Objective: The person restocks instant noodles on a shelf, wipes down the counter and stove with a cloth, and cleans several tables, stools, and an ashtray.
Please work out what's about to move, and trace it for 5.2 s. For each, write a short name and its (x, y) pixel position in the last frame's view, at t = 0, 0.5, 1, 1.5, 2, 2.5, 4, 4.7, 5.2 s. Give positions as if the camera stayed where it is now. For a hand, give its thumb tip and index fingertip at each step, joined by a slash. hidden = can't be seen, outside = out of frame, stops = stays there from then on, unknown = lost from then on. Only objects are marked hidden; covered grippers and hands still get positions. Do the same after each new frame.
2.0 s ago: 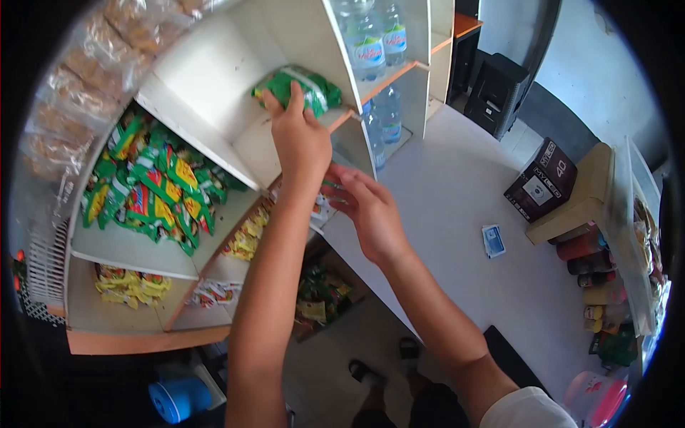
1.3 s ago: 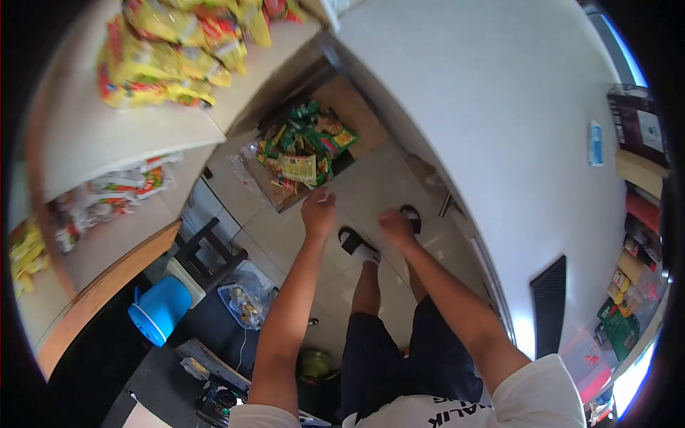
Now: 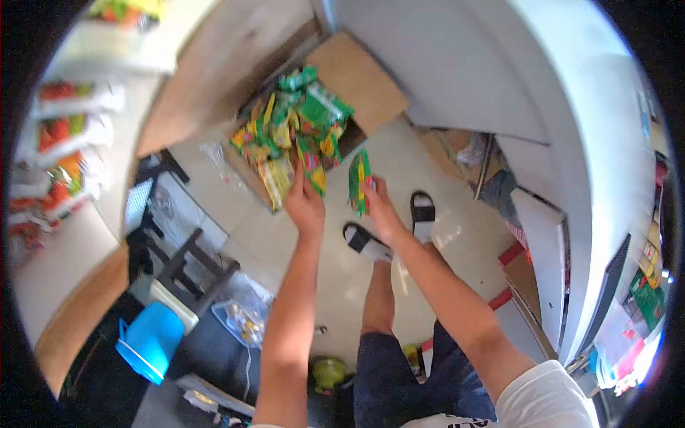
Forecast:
green noodle packet: (324, 108) (324, 108) (324, 108) (324, 108) (324, 108) (324, 108) (383, 173) hidden hidden

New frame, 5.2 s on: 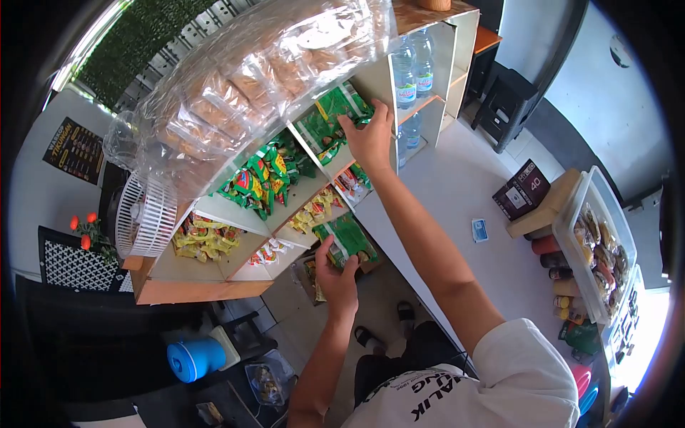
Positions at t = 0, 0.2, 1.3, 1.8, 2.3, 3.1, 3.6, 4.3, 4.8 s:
green noodle packet: (346, 240) (351, 265) (363, 294) (337, 279) (351, 282) (384, 194) (319, 113) (314, 119) hidden
green noodle packet: hidden hidden (311, 264) (312, 265) (315, 272) (355, 237) (360, 269) (359, 236) (356, 111)
left hand: (354, 258)/(333, 237) (359, 281)/(339, 263) (338, 306)/(338, 302) (316, 273)/(309, 276) (320, 273)/(314, 277) (359, 249)/(346, 247) (362, 285)/(350, 279) (360, 253)/(350, 247) (362, 166)/(358, 161)
right hand: (342, 114)/(373, 105) (348, 109)/(369, 97) (363, 300)/(368, 292) (340, 286)/(343, 278) (352, 280)/(354, 282) (384, 226)/(391, 177) (307, 124)/(330, 117) (337, 121)/(350, 112) (369, 124)/(368, 125)

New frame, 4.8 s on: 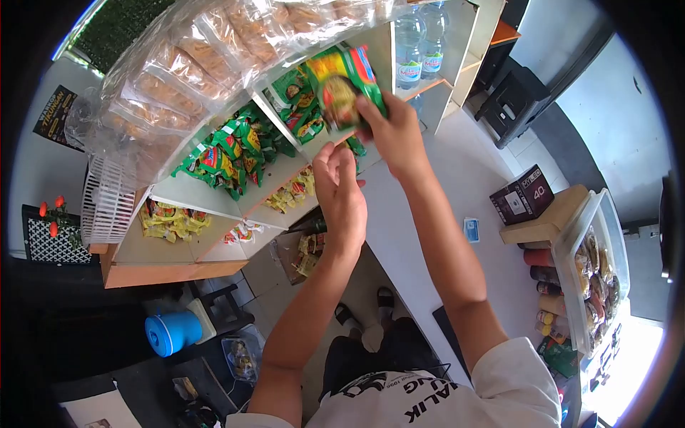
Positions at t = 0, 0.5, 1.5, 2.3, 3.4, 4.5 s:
green noodle packet: (345, 86) (335, 59) hidden hidden hidden hidden
yellow noodle packet: (306, 263) (306, 263) (310, 263) (307, 266) (355, 215) (323, 265)
pair of yellow noodle packets: hidden hidden (321, 243) (325, 266) (407, 210) (338, 162)
left hand: (344, 152)/(341, 144) (354, 328)/(352, 325) (311, 265)/(300, 255) (317, 278)/(302, 271) (355, 222)/(353, 215) (325, 272)/(325, 269)
right hand: (359, 102)/(358, 103) (340, 57)/(353, 50) (320, 247)/(323, 238) (325, 275)/(330, 263) (413, 223)/(420, 208) (338, 145)/(349, 138)

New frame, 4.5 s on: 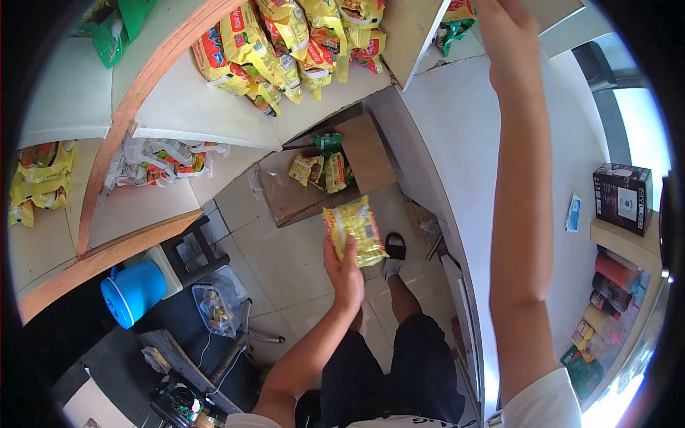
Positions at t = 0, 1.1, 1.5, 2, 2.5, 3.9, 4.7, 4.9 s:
yellow noodle packet: (354, 232) (280, 176) (312, 226) (400, 171) (452, 87) outside hidden hidden
pair of yellow noodle packets: (458, 11) outside outside outside outside outside hidden hidden
yellow noodle packet: (336, 171) (339, 177) (368, 197) outside (506, 4) hidden hidden hidden
yellow noodle packet: (306, 168) (296, 174) (329, 228) (443, 189) (504, 132) hidden hidden hidden
left hand: (348, 238)/(346, 228) (299, 179)/(291, 170) (325, 247)/(320, 232) (414, 210)/(413, 192) (490, 135)/(487, 123) (504, 175)/(485, 117) (330, 195)/(324, 172) (325, 189)/(332, 168)
right hand: outside (336, 186)/(346, 181) (364, 218)/(379, 200) (482, 23)/(496, 5) (530, 124)/(504, 114) outside (350, 207)/(345, 197) (339, 186)/(339, 181)

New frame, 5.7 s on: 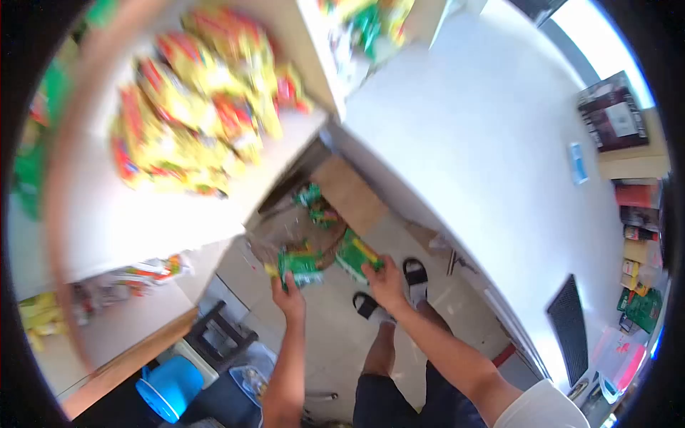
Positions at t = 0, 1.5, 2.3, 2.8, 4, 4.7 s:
green noodle packet: (358, 256) outside outside hidden hidden hidden
green noodle packet: (300, 262) outside outside hidden hidden hidden
green noodle packet: (300, 274) (452, 178) (373, 252) outside outside outside
yellow noodle packet: hidden (433, 83) (367, 186) (405, 170) hidden hidden
left hand: (288, 274)/(286, 270) (358, 236)/(349, 172) (304, 299)/(317, 261) (409, 240)/(355, 190) (538, 368)/(521, 324) (343, 299)/(339, 294)
right hand: (364, 266)/(373, 259) outside outside outside/(462, 23) unknown

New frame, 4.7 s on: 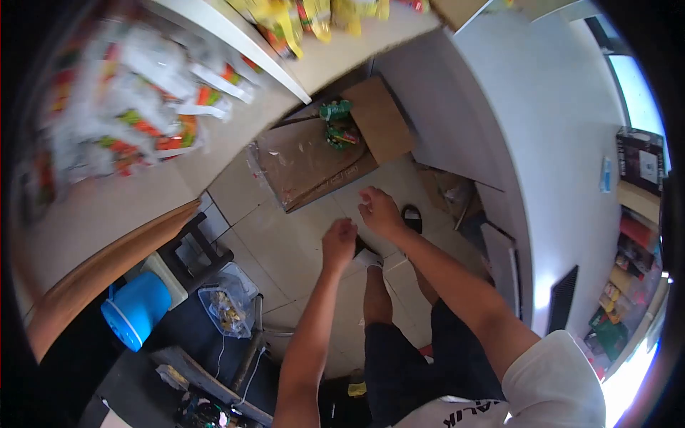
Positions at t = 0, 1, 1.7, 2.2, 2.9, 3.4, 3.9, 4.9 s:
green noodle packet: (335, 109) (305, 165) (479, 379) hidden hidden hidden hidden hidden
green noodle packet: (341, 135) (336, 135) (541, 386) hidden hidden hidden hidden hidden
green noodle packet: hidden (333, 143) (449, 319) (588, 403) outside hidden hidden hidden
left hand: (354, 225)/(349, 220) (292, 174)/(275, 173) (400, 309)/(426, 264) unknown
right hand: (361, 205)/(361, 195) (338, 149)/(342, 130) (462, 369)/(516, 318) unknown

